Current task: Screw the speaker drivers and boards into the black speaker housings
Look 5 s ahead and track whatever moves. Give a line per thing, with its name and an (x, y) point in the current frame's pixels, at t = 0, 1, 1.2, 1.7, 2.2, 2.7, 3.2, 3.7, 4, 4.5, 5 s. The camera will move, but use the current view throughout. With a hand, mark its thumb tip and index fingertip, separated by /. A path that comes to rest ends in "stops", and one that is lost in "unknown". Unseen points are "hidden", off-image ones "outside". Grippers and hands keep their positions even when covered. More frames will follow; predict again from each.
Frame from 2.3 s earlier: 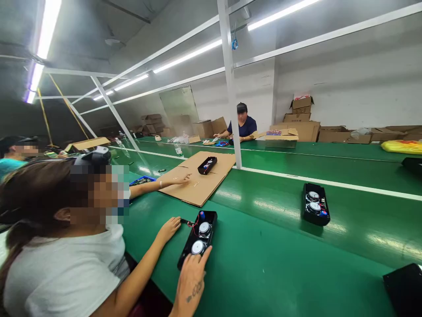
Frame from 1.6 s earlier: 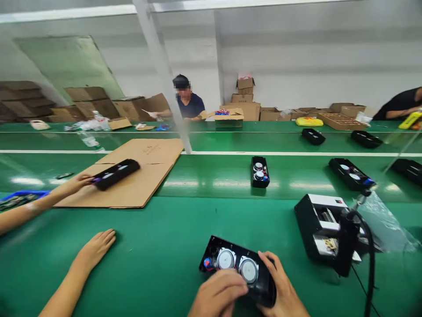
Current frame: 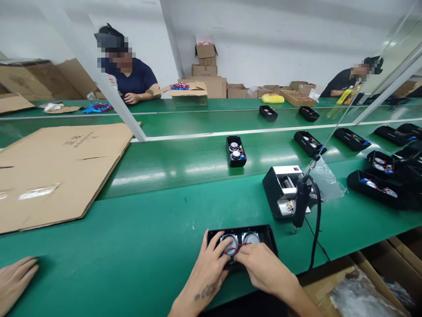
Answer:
black speaker housing with two drivers: (241, 246) (243, 232) (245, 233) (246, 233) (244, 232) (245, 232) (246, 234) (248, 249) (247, 248) (246, 243) (246, 243)
black electric screwdriver: (302, 202) (302, 202) (302, 202) (302, 202) (302, 202) (302, 202) (302, 202) (306, 198) (325, 209) (351, 198) (320, 203)
left hand: (220, 268)/(232, 259) (233, 252)/(225, 246) (236, 254)/(224, 247) (235, 255)/(225, 246) (235, 254)/(225, 242) (235, 253)/(233, 239) (238, 253)/(228, 250) (237, 274)/(235, 270) (237, 272)/(235, 268) (240, 265)/(236, 263) (237, 258)/(237, 260)
right hand: (247, 262)/(235, 266) (242, 249)/(235, 241) (243, 253)/(238, 242) (241, 251)/(234, 238) (239, 250)/(235, 237) (238, 250)/(235, 239) (238, 251)/(234, 242) (299, 213)/(318, 202) (309, 203)/(318, 197) (329, 188)/(335, 188) (299, 202)/(304, 200)

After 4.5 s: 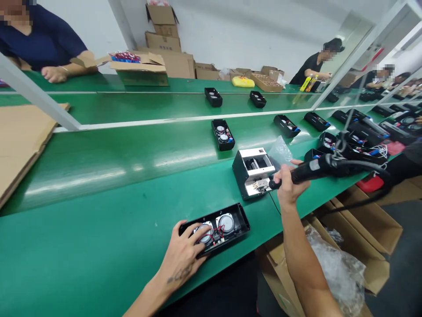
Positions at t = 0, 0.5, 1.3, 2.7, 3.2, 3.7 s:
black speaker housing with two drivers: (215, 231) (215, 230) (218, 230) (218, 227) (206, 235) (208, 235)
black electric screwdriver: (300, 173) (278, 181) (261, 232) hidden (293, 174) (292, 203)
left hand: (210, 253)/(205, 251) (206, 246)/(206, 249) (213, 253)/(212, 247) (214, 250)/(218, 239) (208, 257)/(204, 254) (216, 249)/(214, 247)
right hand: (283, 167)/(289, 167) (260, 183)/(265, 181) (220, 240)/(228, 224) unknown

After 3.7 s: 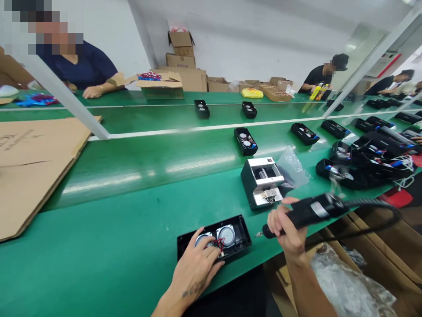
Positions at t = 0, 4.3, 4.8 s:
black speaker housing with two drivers: (215, 242) (209, 146) (209, 146)
black electric screwdriver: (302, 215) (271, 192) (271, 192)

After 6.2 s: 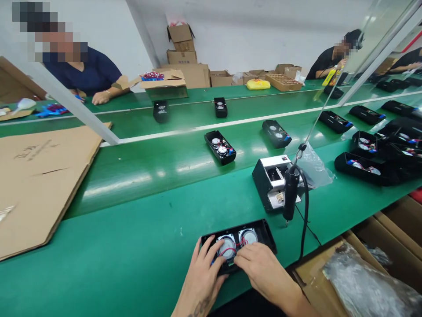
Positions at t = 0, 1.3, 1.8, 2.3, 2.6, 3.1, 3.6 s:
black speaker housing with two drivers: (237, 245) (237, 231) (237, 233) (238, 233) (239, 249) (236, 249) (238, 240)
black electric screwdriver: (290, 193) (290, 193) (290, 193) (290, 193) (290, 193) (315, 207) hidden
left hand: (218, 269)/(225, 261) (229, 248)/(223, 236) (229, 253)/(218, 242) (230, 253)/(218, 248) (227, 274)/(225, 269) (224, 268)/(226, 269) (231, 258)/(230, 263)
right hand: (242, 262)/(236, 267) (235, 241)/(222, 231) (230, 249)/(225, 234) (231, 250)/(221, 236) (282, 211)/(295, 194) (299, 204)/(305, 202) unknown

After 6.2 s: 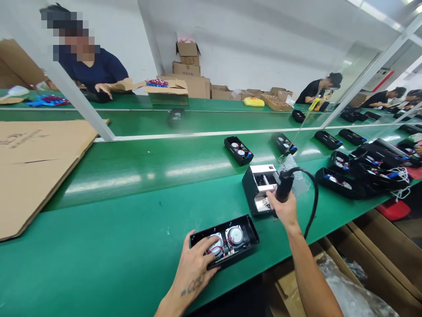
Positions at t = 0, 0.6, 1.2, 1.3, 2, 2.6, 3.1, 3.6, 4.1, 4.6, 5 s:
black electric screwdriver: (283, 189) (293, 184) (307, 199) (302, 195) (310, 200) (315, 197) (308, 197) (310, 200) (305, 196) (320, 210) (329, 214)
right hand: (268, 192)/(276, 191) (272, 183)/(280, 182) (288, 188)/(298, 188) (280, 187)/(287, 187) (290, 189)/(297, 191) (295, 189)/(302, 188) (289, 188)/(296, 189) (290, 189)/(298, 190) (284, 192)/(292, 192) (301, 195)/(309, 200) (310, 200)/(318, 202)

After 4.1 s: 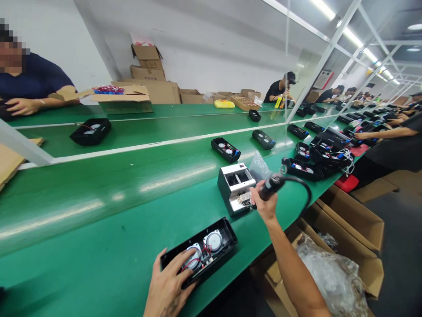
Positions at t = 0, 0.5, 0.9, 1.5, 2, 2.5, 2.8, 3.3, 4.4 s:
black electric screwdriver: (270, 189) (283, 199) (290, 202) (279, 195) (264, 188) (273, 191) (287, 202) (274, 205) (267, 265)
right hand: (251, 189)/(259, 188) (266, 189)/(274, 192) (273, 192)/(281, 193) (258, 189)/(266, 188) (247, 189)/(253, 187) (253, 188)/(261, 185) (263, 197)/(271, 192) (258, 201)/(265, 199) (254, 269)/(253, 256)

